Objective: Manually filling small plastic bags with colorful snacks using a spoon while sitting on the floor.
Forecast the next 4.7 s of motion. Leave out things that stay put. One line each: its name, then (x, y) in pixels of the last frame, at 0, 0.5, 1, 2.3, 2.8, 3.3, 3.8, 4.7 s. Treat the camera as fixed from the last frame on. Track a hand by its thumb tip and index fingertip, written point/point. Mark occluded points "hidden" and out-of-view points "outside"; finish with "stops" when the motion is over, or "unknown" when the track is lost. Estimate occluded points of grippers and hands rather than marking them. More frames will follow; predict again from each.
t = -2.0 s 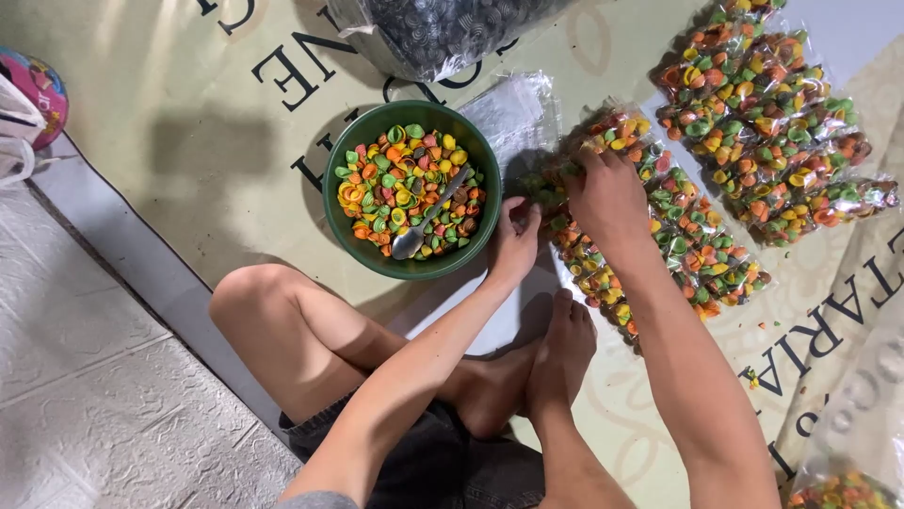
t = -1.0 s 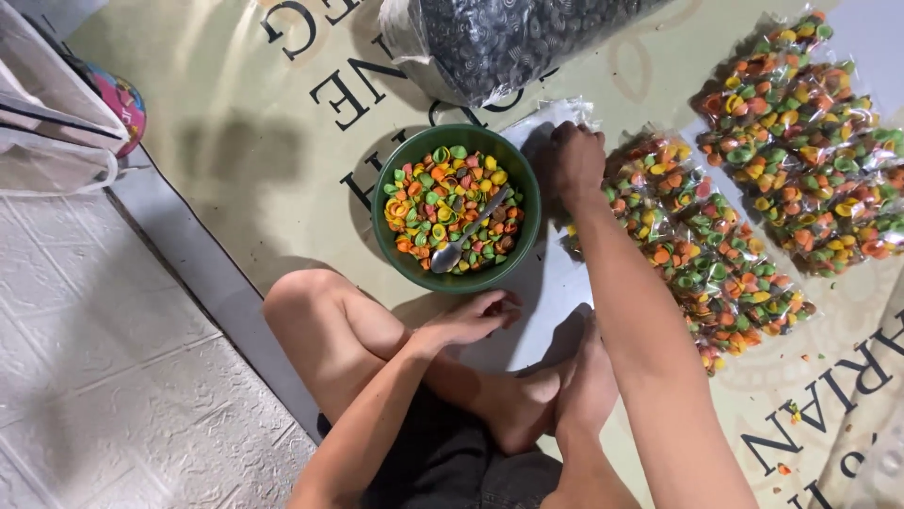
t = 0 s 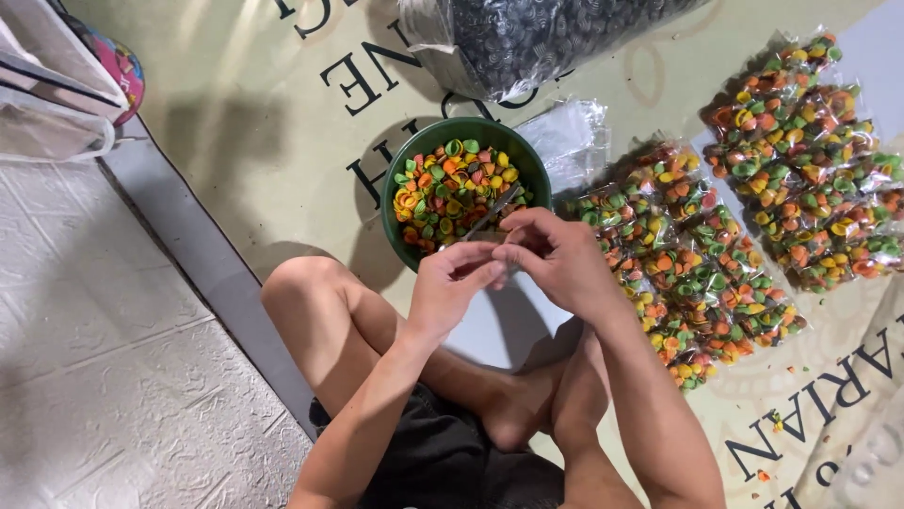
small clear plastic bag: (494, 257) (472, 243) (476, 246) (469, 265) (470, 260) (477, 260) (463, 258) (407, 226)
left hand: (501, 266)/(498, 246) (479, 264)/(465, 227) (479, 256)/(473, 252) (480, 256)/(485, 245) (482, 306)/(483, 221) (465, 272)/(486, 245) (461, 250)/(463, 231) (433, 218)/(399, 202)
right hand: (500, 252)/(506, 226) (498, 251)/(498, 248) (492, 263)/(492, 254) (491, 265)/(491, 256) (484, 278)/(473, 272) (504, 288)/(473, 284) (481, 280)/(463, 242) (524, 231)/(520, 226)

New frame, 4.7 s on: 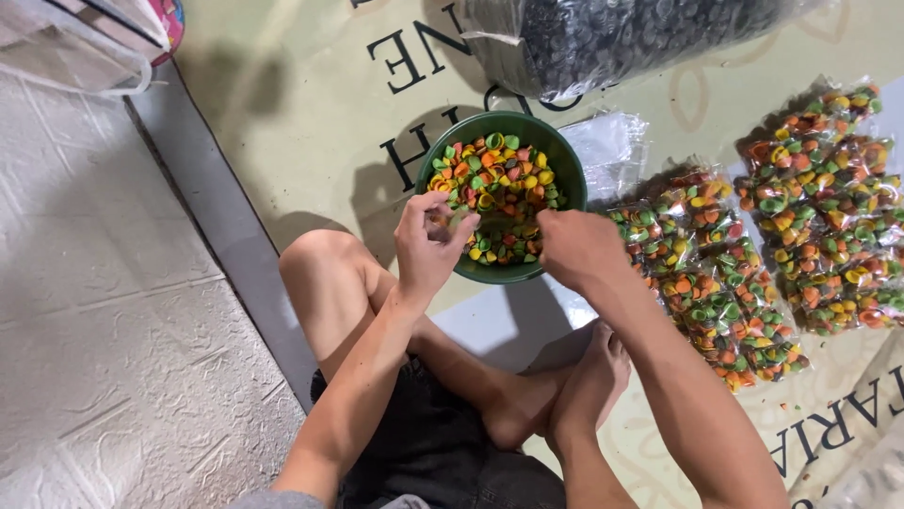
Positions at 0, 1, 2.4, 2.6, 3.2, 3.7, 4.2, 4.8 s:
metal spoon: (531, 221) (534, 227) (547, 223) (528, 216) (511, 213) (544, 202) (544, 233) (528, 246)
small clear plastic bag: (452, 222) (465, 221) (485, 216) (487, 221) (488, 227) (471, 231) (460, 217) (461, 218)
left hand: (477, 217)/(446, 196) (477, 216)/(465, 195) (485, 226)/(489, 188) (511, 244)/(493, 180) (463, 202)/(500, 204) (480, 253)/(491, 197) (465, 237)/(478, 202) (474, 238)/(476, 197)
right hand: (558, 243)/(554, 237) (560, 231)/(550, 243) (580, 225)/(587, 252) (555, 223)/(559, 237) (554, 219)/(534, 213) (590, 214)/(582, 205) (562, 245)/(574, 246) (548, 243)/(565, 258)

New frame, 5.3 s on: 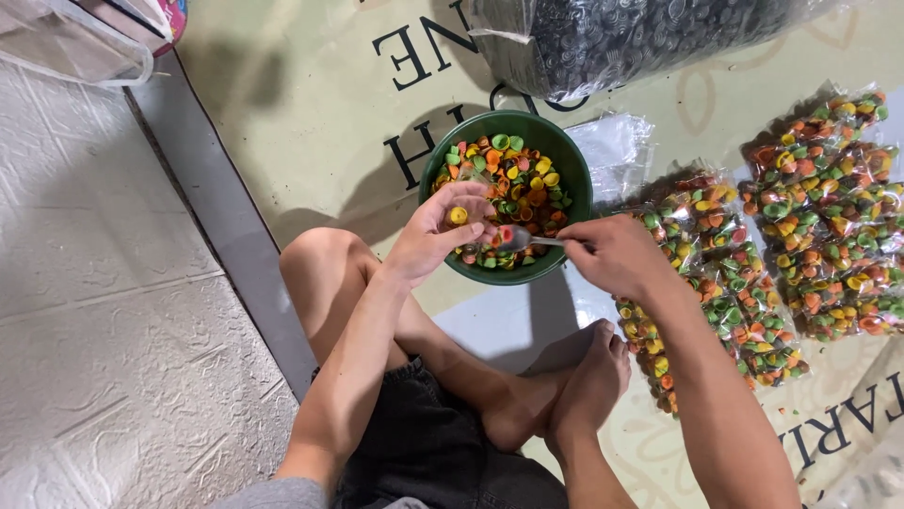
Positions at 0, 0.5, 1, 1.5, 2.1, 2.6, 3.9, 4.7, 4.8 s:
metal spoon: (542, 240) (564, 213) (540, 205) (550, 192) (548, 210) (547, 219) (552, 205) (519, 202) (528, 192)
small clear plastic bag: (466, 208) (477, 219) (486, 214) (475, 201) (450, 179) (451, 184) (485, 214) (468, 201) (468, 202)
left hand: (482, 227)/(483, 187) (490, 241)/(498, 193) (488, 228)/(478, 195) (481, 212)/(483, 181) (446, 195)/(444, 162) (442, 193)/(445, 164) (490, 222)/(500, 184) (479, 210)/(485, 177) (478, 211)/(480, 179)
right hand: (578, 241)/(561, 242) (617, 219)/(601, 209) (570, 221)/(566, 209) (580, 208)/(578, 196) (569, 219)/(576, 226) (566, 219)/(564, 218) (577, 219)/(570, 210) (539, 226)/(543, 207) (554, 220)/(555, 196)

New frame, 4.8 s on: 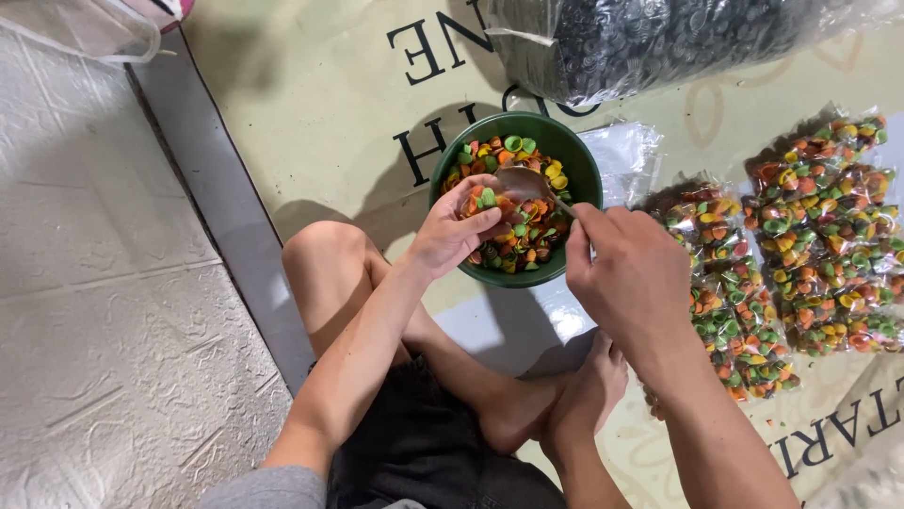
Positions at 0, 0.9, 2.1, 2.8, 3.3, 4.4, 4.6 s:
metal spoon: (554, 198) (544, 264) (559, 227) (580, 211) (572, 208) (569, 203) (583, 211)
small clear plastic bag: (487, 204) (484, 185) (482, 187) (491, 199) (491, 198) (488, 202) (471, 192)
left hand: (497, 214)/(500, 181) (478, 190)/(481, 177) (468, 183)/(478, 169) (475, 192)/(497, 175) (490, 195)/(504, 187) (497, 210)/(503, 176) (460, 185)/(476, 169)
right hand: (579, 228)/(581, 203) (553, 276)/(550, 278) (577, 241)/(577, 228) (618, 229)/(615, 214) (592, 223)/(595, 211) (596, 227)/(594, 215) (609, 232)/(601, 220)

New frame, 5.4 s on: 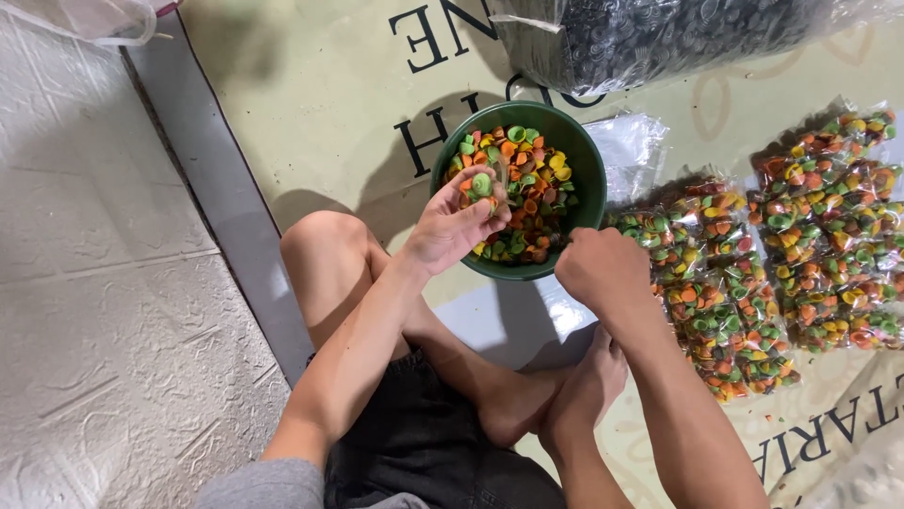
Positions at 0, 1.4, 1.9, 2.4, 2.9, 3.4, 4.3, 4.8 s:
metal spoon: (564, 242) (591, 218) stops
small clear plastic bag: (484, 188) (528, 241) (530, 250) (541, 249) (564, 286) (633, 329) (644, 266) (638, 267)
left hand: (483, 203)/(488, 168) (532, 225)/(537, 212) (530, 227)/(532, 217) (527, 223)/(543, 236) (564, 265)/(562, 259) (621, 308)/(626, 312) (627, 272)/(606, 265) (623, 274)/(608, 270)
right hand: (578, 250)/(575, 246) (538, 238)/(541, 227) (558, 238)/(552, 233) (572, 237)/(562, 242) (627, 300)/(638, 253) (646, 341)/(645, 304) (662, 268)/(675, 255) (669, 267)/(679, 260)

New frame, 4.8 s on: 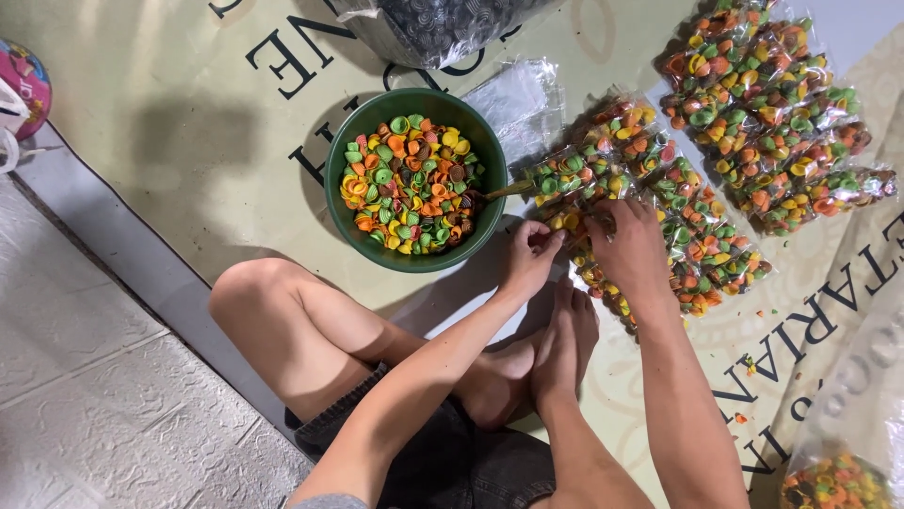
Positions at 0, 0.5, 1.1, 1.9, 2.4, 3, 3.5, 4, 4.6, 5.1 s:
small clear plastic bag: (569, 225) (569, 225) (571, 224) (606, 263) (579, 272) (592, 270) (580, 253) (586, 222) (581, 217) (573, 218)
left hand: (564, 234)/(551, 234) (563, 233)/(550, 230) (562, 236)/(553, 231) (586, 253)/(590, 242) (575, 242)/(579, 239) (571, 252)/(600, 249) (579, 261)/(568, 236) (586, 233)/(575, 212) (559, 234)/(542, 223) (532, 326)/(530, 316)
right hand: (588, 219)/(598, 208) (595, 224)/(605, 214) (605, 221)/(595, 206) (590, 269)/(634, 214) (601, 259)/(594, 260) (609, 262)/(617, 280) (590, 270)/(590, 254) (597, 229)/(595, 233) (593, 223)/(614, 223) (590, 159)/(596, 144)

